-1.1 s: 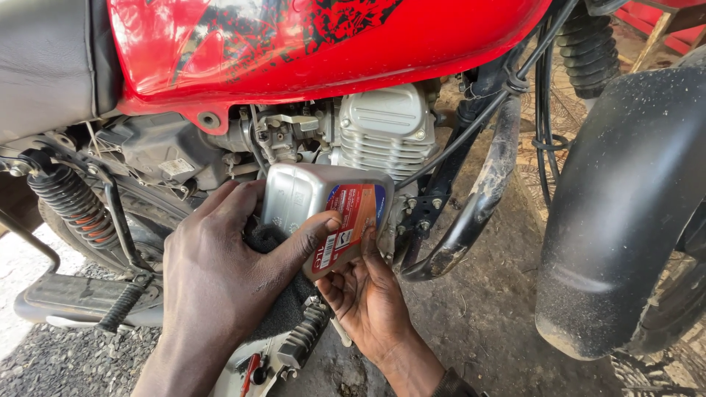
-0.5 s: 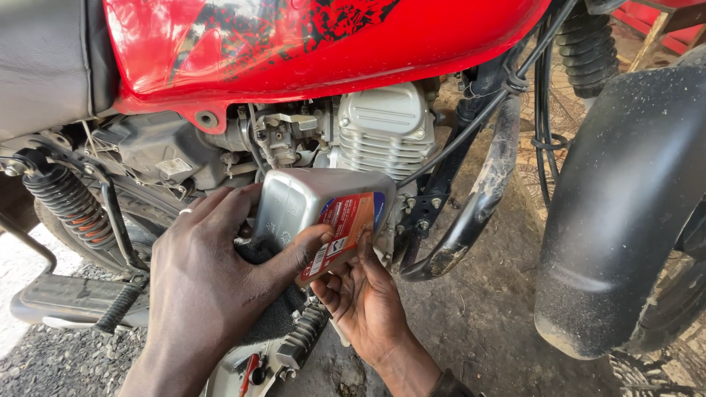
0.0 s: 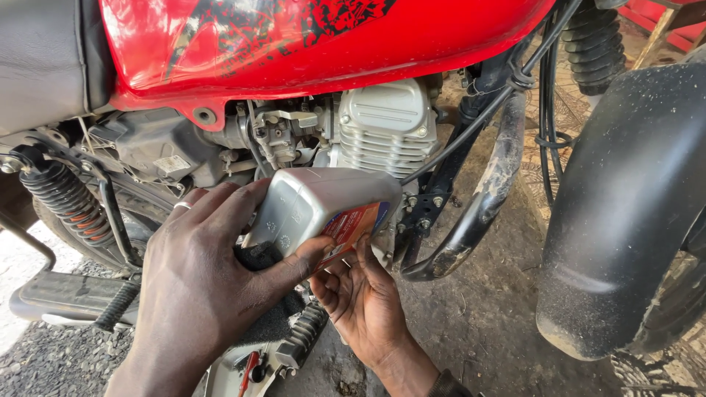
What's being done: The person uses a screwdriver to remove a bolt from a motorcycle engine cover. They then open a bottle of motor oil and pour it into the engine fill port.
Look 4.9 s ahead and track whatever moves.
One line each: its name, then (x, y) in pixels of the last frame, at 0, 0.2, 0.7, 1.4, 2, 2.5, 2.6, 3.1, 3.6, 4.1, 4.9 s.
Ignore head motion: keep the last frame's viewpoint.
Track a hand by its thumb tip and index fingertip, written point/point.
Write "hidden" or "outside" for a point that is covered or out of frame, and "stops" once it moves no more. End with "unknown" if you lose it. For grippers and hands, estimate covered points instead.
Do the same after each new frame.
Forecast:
silver motor oil bottle: (325, 215) (325, 214) (330, 213) (331, 211) (339, 207) (343, 202) (343, 201) (348, 200) (360, 196) (371, 195) (373, 196)
black rag: (260, 270) (260, 271) (263, 267) (266, 261) (278, 249) (284, 241) (286, 239) (294, 238) (313, 235) (327, 233) (335, 234)
left hand: (323, 247)/(272, 187) (322, 252)/(274, 184) (321, 258)/(284, 185) (325, 259)/(300, 171) (333, 252)/(320, 156) (335, 250)/(331, 146) (342, 247)/(331, 142) (353, 245)/(346, 145) (375, 239)/(368, 143) (378, 238)/(378, 145) (390, 242)/(388, 146)
right hand: (364, 242)/(331, 236) (364, 243)/(329, 237) (363, 245)/(333, 239) (362, 243)/(336, 244) (362, 242)/(339, 249) (361, 240)/(336, 243) (362, 240)/(341, 248) (363, 246)/(339, 244) (365, 248)/(347, 225) stops

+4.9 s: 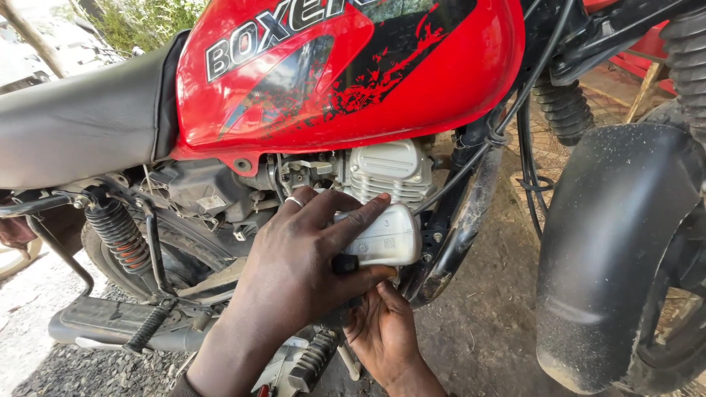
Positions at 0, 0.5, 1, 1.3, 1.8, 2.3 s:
left hand: (389, 273)/(386, 196) (388, 270)/(384, 195) (382, 265)/(377, 191) stops

